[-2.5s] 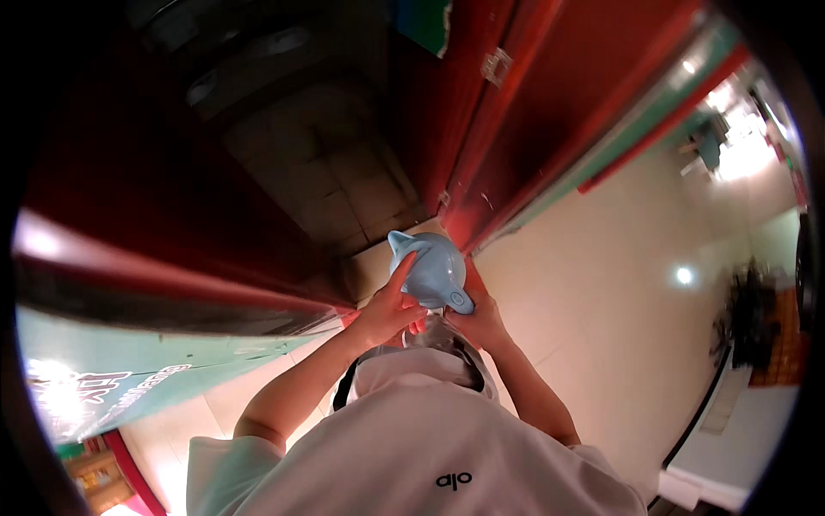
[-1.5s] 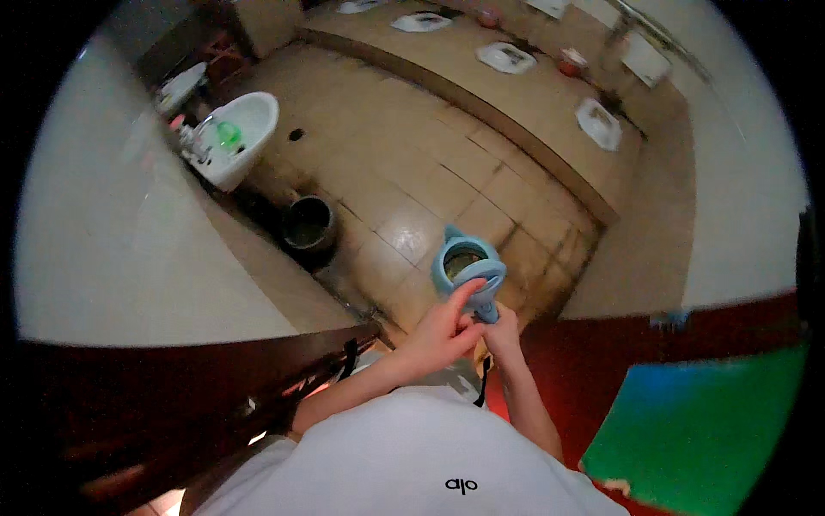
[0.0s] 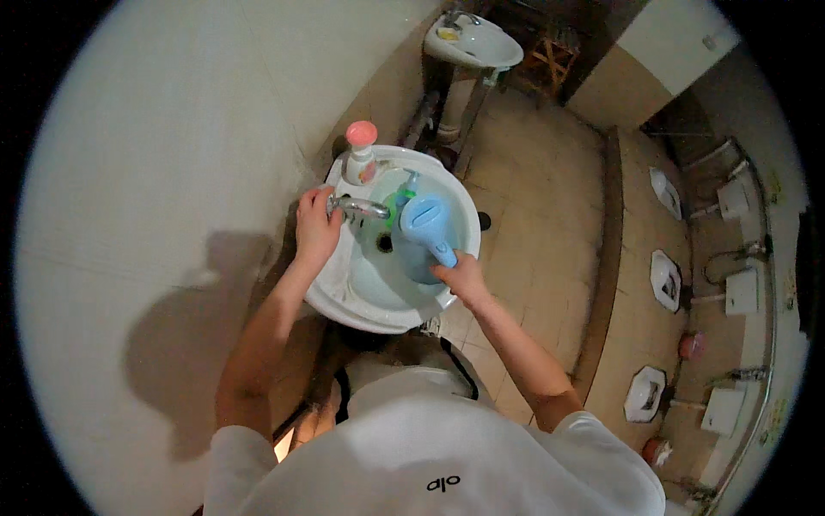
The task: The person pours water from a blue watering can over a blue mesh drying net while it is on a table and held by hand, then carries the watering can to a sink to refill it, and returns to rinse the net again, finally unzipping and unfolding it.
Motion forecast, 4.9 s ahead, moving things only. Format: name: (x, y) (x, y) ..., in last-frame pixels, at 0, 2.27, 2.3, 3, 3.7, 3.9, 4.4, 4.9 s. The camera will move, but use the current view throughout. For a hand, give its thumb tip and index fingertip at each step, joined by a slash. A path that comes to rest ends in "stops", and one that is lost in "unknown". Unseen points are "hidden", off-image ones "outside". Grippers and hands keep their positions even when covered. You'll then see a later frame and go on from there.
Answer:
light blue kettle-style watering can: (424, 235) (394, 246) (395, 245) (405, 231) stops
green pump soap bottle: (398, 204) (408, 140) (390, 148) (328, 264) (321, 263) stops
left hand: (336, 207)/(330, 186) (395, 125)/(389, 125) (374, 135)/(369, 134) (332, 263)/(318, 256) (354, 283)/(336, 277) (368, 267)/(370, 270) (391, 293)/(385, 306) (393, 296)/(389, 302)
right hand: (434, 267)/(441, 261) (412, 278)/(412, 268) (414, 277)/(414, 267) (427, 257)/(425, 248) (434, 255)/(431, 247) (434, 260)/(432, 253) stops

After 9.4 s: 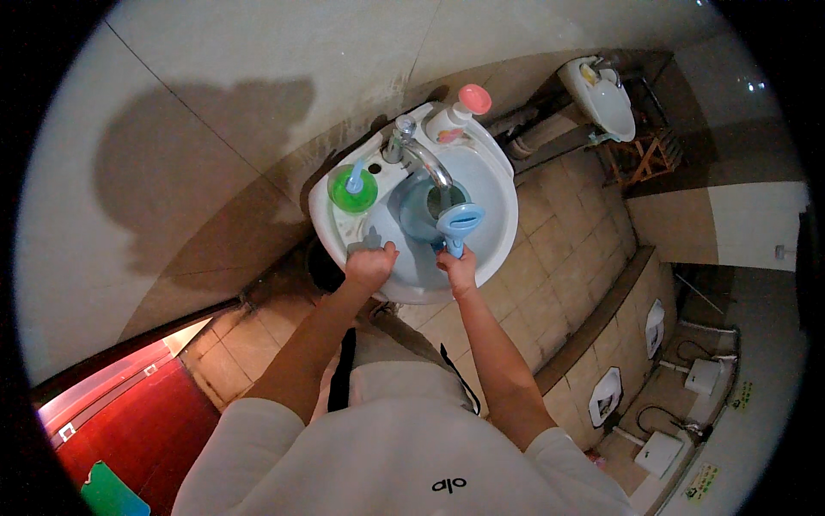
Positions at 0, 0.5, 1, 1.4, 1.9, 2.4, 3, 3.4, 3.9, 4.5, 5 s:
light blue kettle-style watering can: (440, 209) (440, 210) (439, 210) (432, 208) (437, 207) (439, 207) (438, 209) (437, 208) (431, 212) (431, 210) (470, 199)
left hand: (396, 256)/(384, 258) (395, 258)/(383, 259) (434, 158)/(425, 149) (417, 132)/(399, 124) (411, 129)/(400, 122) (407, 126)/(401, 123) (407, 126)/(402, 124) (407, 129)/(398, 123) (402, 134)/(395, 126) (396, 135)/(392, 132) (397, 139)/(399, 136)
right hand: (440, 255)/(443, 250) (440, 255)/(442, 249) (438, 255)/(439, 249) (437, 256)/(437, 247) (437, 255)/(441, 249) (438, 253)/(440, 245) (437, 255)/(441, 246) (437, 255)/(442, 248) (434, 258)/(437, 249) (436, 257)/(440, 249) (463, 253)/(467, 241)

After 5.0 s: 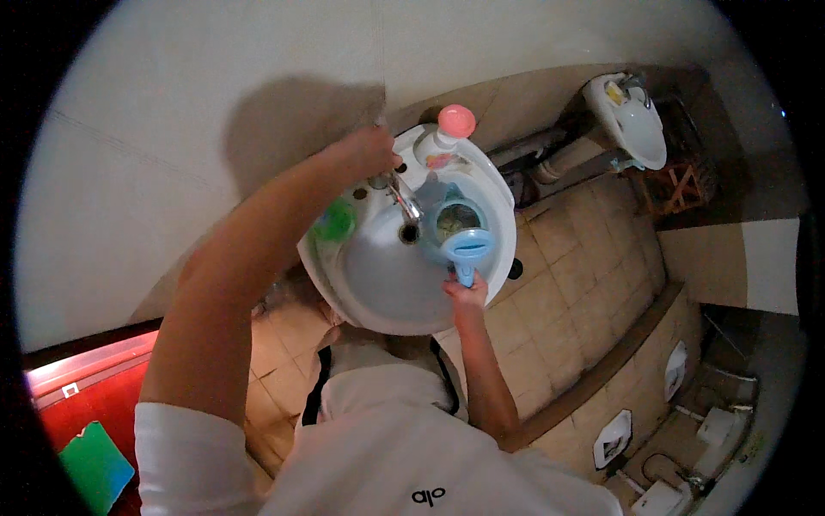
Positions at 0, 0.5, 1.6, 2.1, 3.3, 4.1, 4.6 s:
light blue kettle-style watering can: (458, 228) (446, 305) (99, 375) (80, 305) (121, 83) outside outside
left hand: (377, 164)/(379, 161) (369, 207)/(375, 198) (136, 436)/(140, 439) (79, 324)/(81, 326) (130, 60)/(130, 61) outside outside
right hand: (446, 284)/(451, 272) (446, 380)/(462, 355) (109, 384)/(107, 379) (87, 326)/(85, 320) (110, 98)/(115, 96) outside outside

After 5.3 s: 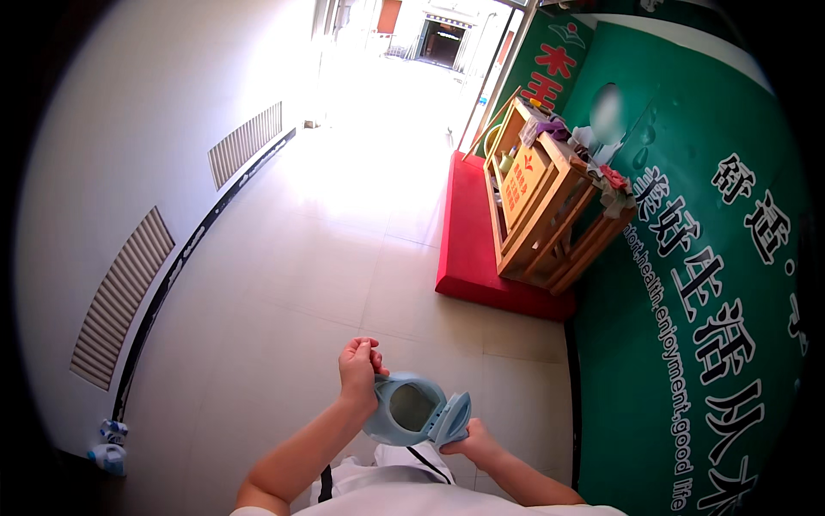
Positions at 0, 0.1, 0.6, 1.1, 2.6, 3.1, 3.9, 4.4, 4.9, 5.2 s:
light blue kettle-style watering can: (410, 409) (422, 361) (414, 184) (431, 120) (436, 76) (443, 74) (462, 86) (467, 94) stops
left hand: (366, 342)/(374, 345) (381, 293)/(389, 296) (389, 157)/(394, 157) (418, 108)/(421, 108) (428, 72)/(429, 72) (440, 71)/(442, 72) (463, 86)/(464, 87) (466, 99)/(467, 99) stops
right hand: (441, 451)/(437, 438) (449, 403)/(445, 391) (438, 199)/(435, 198) (441, 126)/(441, 125) (441, 78)/(441, 78) (445, 74)/(446, 74) (460, 84)/(461, 84) (464, 91)/(465, 91) stops

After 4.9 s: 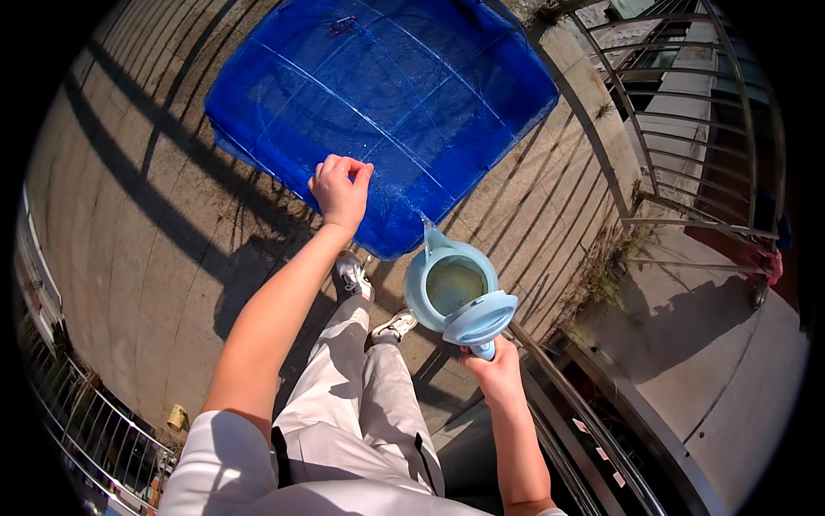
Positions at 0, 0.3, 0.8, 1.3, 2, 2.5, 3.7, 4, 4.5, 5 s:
light blue kettle-style watering can: (454, 286) (442, 273) (441, 245) (457, 260) (451, 225) (320, 152) (313, 260) (349, 252) (441, 290) (442, 261)
blue mesh drying net: (383, 110) (383, 110) (383, 110) (383, 110) (383, 110) (362, 83) (332, 81) (343, 98) (382, 95) (364, 124)
left hand: (369, 166)/(360, 173) (378, 157)/(398, 162) (358, 135)/(346, 90) (286, 116)/(248, 83) (322, 146)/(331, 133) (266, 87)/(259, 76) (201, 88)/(193, 82) (231, 102)/(231, 66) (388, 122)/(360, 84) (372, 77)/(364, 46)
right hand: (465, 360)/(466, 344) (452, 353)/(457, 338) (455, 345)/(457, 329) (480, 368)/(478, 333) (493, 334)/(485, 300) (349, 216)/(354, 208) (293, 419)/(306, 405) (322, 392)/(343, 375) (414, 359)/(426, 350) (424, 282)/(427, 281)

